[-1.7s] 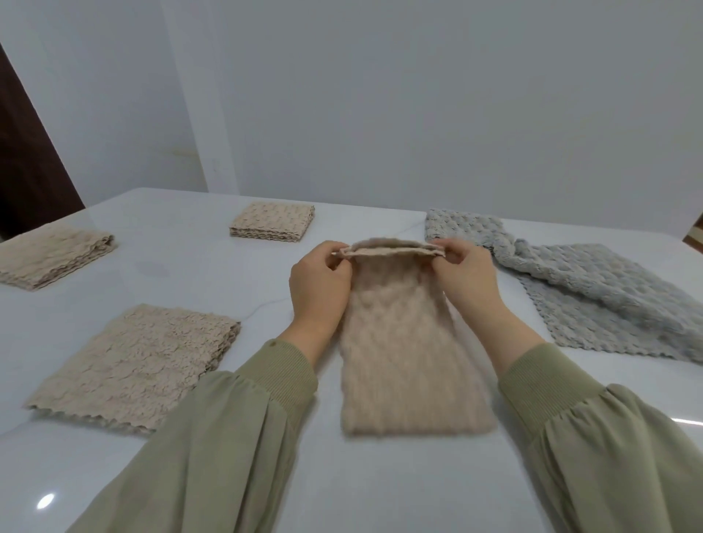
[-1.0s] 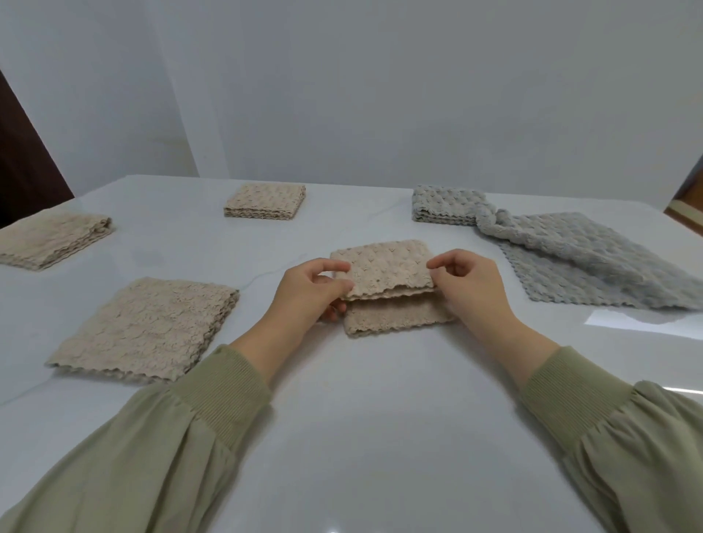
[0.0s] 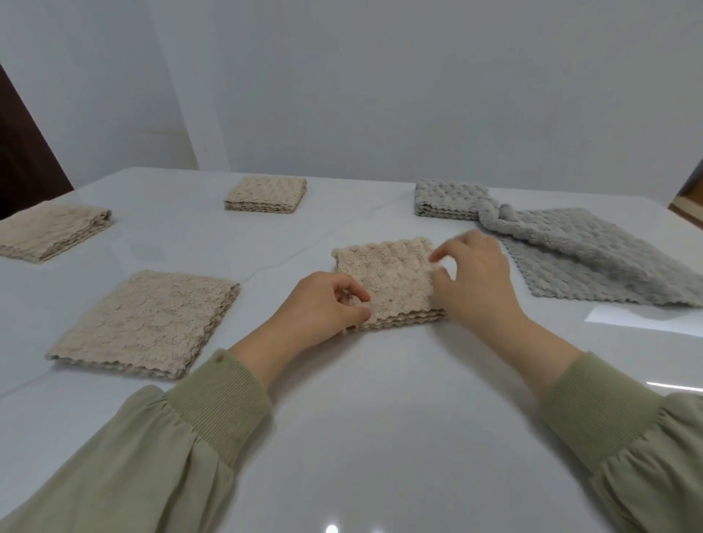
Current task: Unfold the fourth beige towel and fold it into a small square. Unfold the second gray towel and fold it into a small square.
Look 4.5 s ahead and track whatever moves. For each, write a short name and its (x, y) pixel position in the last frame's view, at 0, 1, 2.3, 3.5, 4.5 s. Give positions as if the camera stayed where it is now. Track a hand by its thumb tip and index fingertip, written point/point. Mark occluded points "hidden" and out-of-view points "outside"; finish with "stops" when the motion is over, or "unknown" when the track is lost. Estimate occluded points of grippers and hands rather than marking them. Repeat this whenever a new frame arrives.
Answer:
beige textured towel: (391, 282) (381, 289) (393, 285) (529, 363) (536, 363)
left hand: (370, 309)/(370, 300) (338, 251)/(336, 233) (344, 244)/(331, 243) (480, 313)/(438, 266) (520, 351)/(507, 305)
right hand: (441, 266)/(431, 259) (376, 270)/(380, 242) (421, 252)/(428, 237) (528, 303)/(540, 277) (545, 273)/(586, 247)

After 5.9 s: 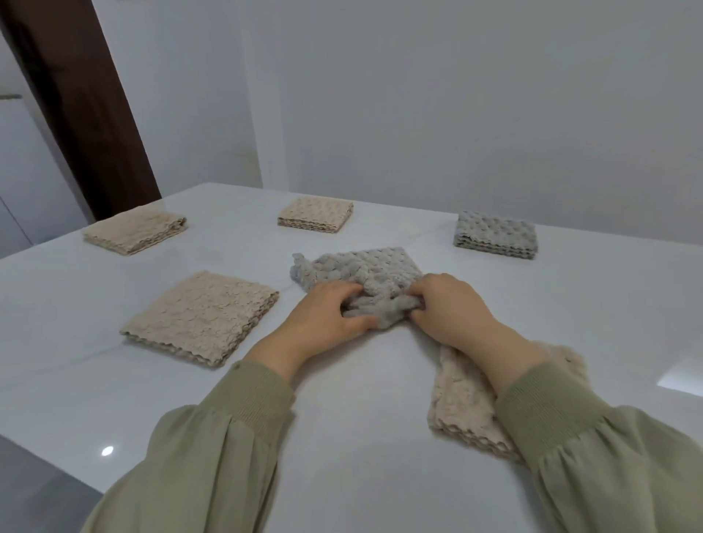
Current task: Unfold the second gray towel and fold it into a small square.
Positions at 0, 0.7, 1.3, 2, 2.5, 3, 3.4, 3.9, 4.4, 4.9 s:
gray textured towel: (368, 281) (371, 284) (366, 314) (378, 280) (403, 270) (399, 322) (401, 330) (398, 338) (394, 331) (392, 332)
left hand: (380, 317)/(368, 292) (352, 265)/(352, 296) (311, 281)/(313, 283) (413, 345)/(391, 332) (317, 260)/(322, 274) (375, 303)/(365, 286) (386, 300)/(368, 273) (325, 263)/(325, 249) (305, 253)/(315, 250) (283, 281)/(293, 276)
right hand: (409, 306)/(412, 304) (398, 314)/(395, 282) (411, 286)/(422, 292) (427, 255)/(435, 260) (491, 235)/(460, 234) (462, 285)/(474, 301) (443, 282)/(450, 289) (451, 263)/(453, 247) (470, 261)/(464, 256) (509, 280)/(497, 293)

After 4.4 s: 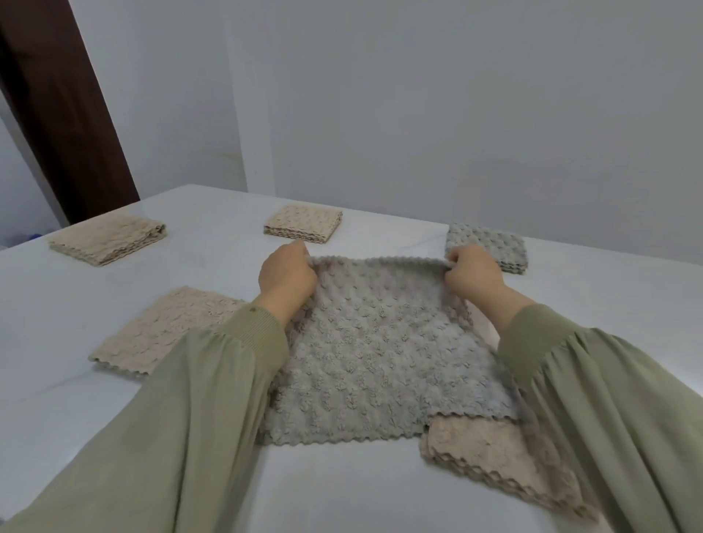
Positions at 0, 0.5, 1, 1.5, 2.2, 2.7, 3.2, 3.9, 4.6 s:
gray textured towel: (384, 346) (388, 365) (391, 380) (392, 382) (394, 378) (407, 348) (395, 307) (370, 317) (387, 252)
left hand: (294, 268)/(304, 264) (271, 303)/(283, 298) (266, 359)/(276, 350) (268, 392)/(295, 392) (376, 430)/(373, 397) (347, 351)/(354, 350) (312, 276)/(332, 263) (375, 252)/(358, 257) (442, 259)/(386, 142)
right hand: (463, 277)/(458, 273) (507, 304)/(495, 319) (524, 355)/(503, 349) (523, 386)/(500, 383) (461, 413)/(452, 389) (472, 319)/(461, 316) (446, 212)/(452, 223) (438, 246)/(447, 253) (432, 139)/(427, 131)

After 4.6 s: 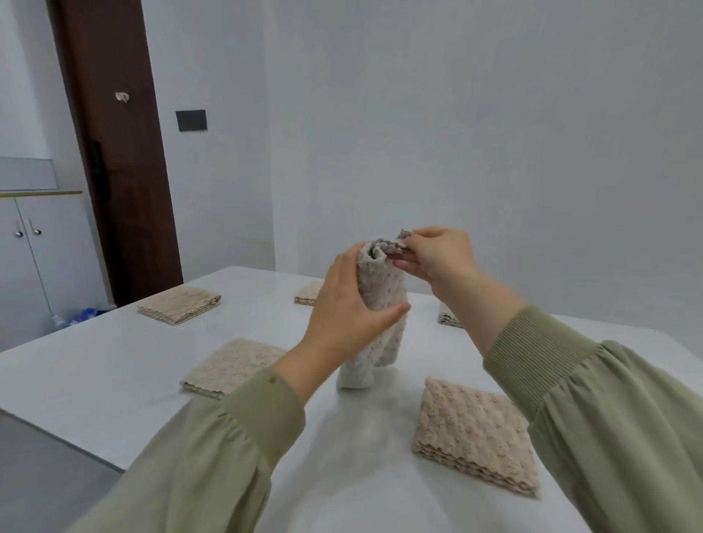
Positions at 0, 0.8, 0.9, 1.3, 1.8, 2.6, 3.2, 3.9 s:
gray textured towel: (381, 302) (371, 326) (377, 328) (380, 330) (362, 355) (361, 394) (357, 395) (362, 407)
left hand: (407, 302)/(378, 246) (366, 236)/(368, 245) (364, 228)/(367, 238) (348, 216)/(357, 225) (338, 262)/(323, 259) (348, 387)/(340, 366) (350, 402)/(339, 376) (330, 335)/(326, 329)
right hand: (405, 242)/(402, 238) (415, 265)/(411, 261) (417, 249)/(416, 247) (415, 229)/(408, 244) (397, 276)/(400, 275) (381, 381)/(377, 353) (376, 424)/(375, 384) (387, 339)/(399, 353)

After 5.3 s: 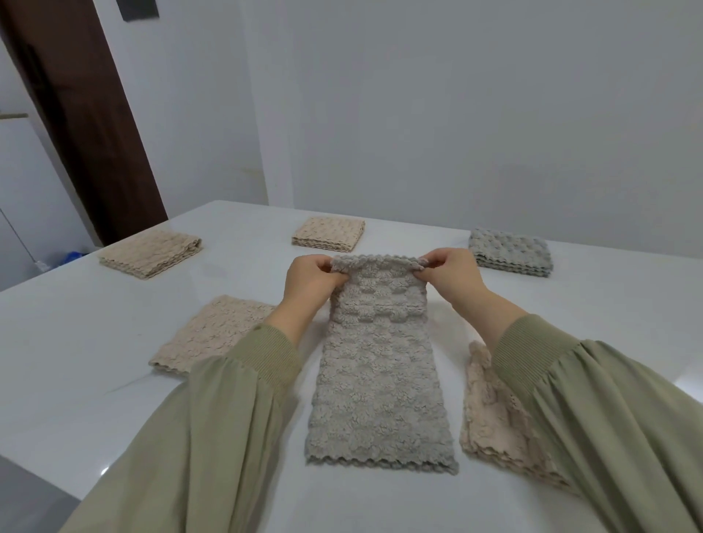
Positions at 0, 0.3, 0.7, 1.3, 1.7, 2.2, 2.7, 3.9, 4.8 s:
gray textured towel: (380, 360) (387, 324) (394, 330) (397, 338) (395, 339) (380, 334) (384, 336) (394, 338) (388, 297)
left hand: (347, 277)/(345, 273) (336, 255)/(342, 255) (345, 305)/(352, 302) (362, 348)/(358, 331) (367, 355)/(362, 333) (356, 279)/(340, 281) (329, 298)/(329, 292) (382, 319)/(372, 294) (354, 270)/(355, 264)
right hand: (413, 276)/(418, 271) (425, 250)/(420, 248) (435, 296)/(428, 294) (460, 341)/(439, 337) (407, 302)/(397, 287) (377, 333)/(387, 294) (379, 333)/(389, 295) (403, 320)/(406, 295) (415, 280)/(410, 290)

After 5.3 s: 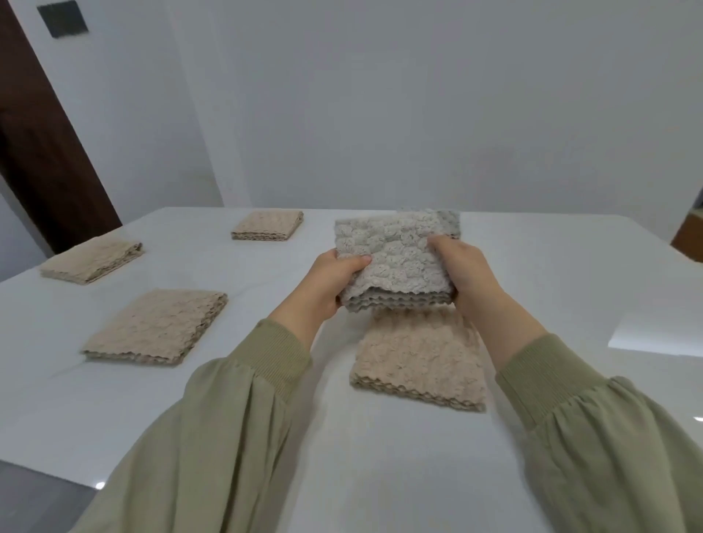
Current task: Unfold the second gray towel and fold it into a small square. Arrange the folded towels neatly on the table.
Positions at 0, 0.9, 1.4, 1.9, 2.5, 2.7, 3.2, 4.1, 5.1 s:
gray textured towel: (395, 262) (626, 258) (684, 289) (674, 284) (663, 266) stops
left hand: (372, 259)/(366, 254) (594, 256)/(582, 267) (639, 284)/(626, 290) (617, 282)/(589, 275) (373, 298)/(374, 289) (382, 295)/(378, 290) (384, 321)/(372, 301) (369, 365)/(331, 359) (383, 350)/(319, 340)
right hand: (420, 237)/(418, 248) (665, 249)/(669, 256) outside outside (465, 305)/(475, 295) (453, 313)/(470, 296) (446, 324)/(467, 314) (455, 292)/(437, 292) (404, 277)/(390, 279)

